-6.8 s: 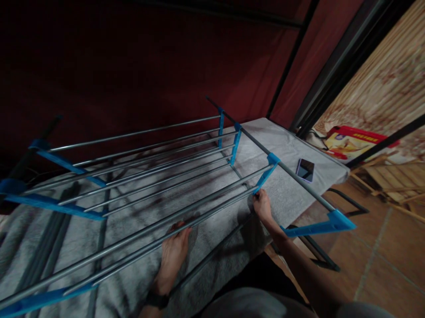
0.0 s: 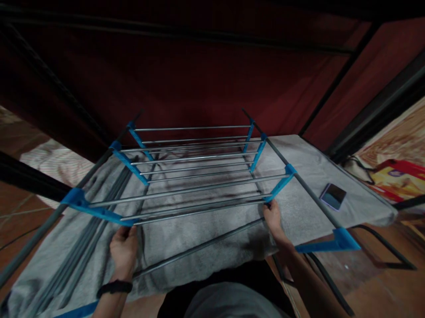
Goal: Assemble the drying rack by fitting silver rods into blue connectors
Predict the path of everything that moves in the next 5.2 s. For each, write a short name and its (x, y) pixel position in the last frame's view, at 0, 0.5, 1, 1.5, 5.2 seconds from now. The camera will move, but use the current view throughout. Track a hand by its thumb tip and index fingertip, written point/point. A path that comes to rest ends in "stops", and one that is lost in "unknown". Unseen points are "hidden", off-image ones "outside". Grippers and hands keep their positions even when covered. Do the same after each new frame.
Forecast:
left hand: (137, 226)/(135, 226) (107, 213)/(79, 209) (100, 202)/(95, 199) (101, 202)/(93, 197) unknown
right hand: (265, 205)/(265, 199) (256, 208)/(256, 196) (229, 188)/(221, 180) (221, 188)/(222, 184) (284, 176)/(282, 177)

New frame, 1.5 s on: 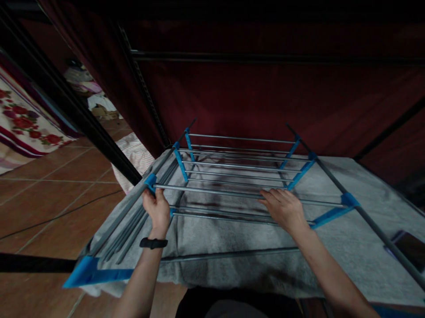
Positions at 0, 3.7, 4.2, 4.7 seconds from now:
drying rack frame with blue connectors: (240, 185) (247, 181) (248, 183) (250, 184)
right hand: (260, 199)/(259, 195) (337, 203)/(333, 203) (338, 205)/(331, 208) (335, 205)/(330, 204)

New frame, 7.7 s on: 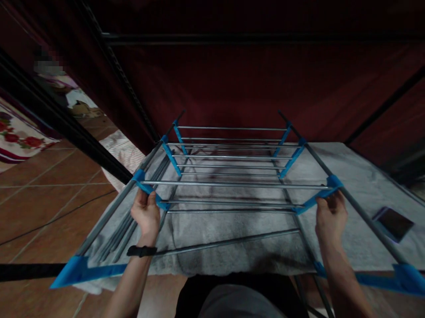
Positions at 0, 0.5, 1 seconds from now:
right hand: (317, 198)/(319, 191) (299, 214)/(299, 204) unknown

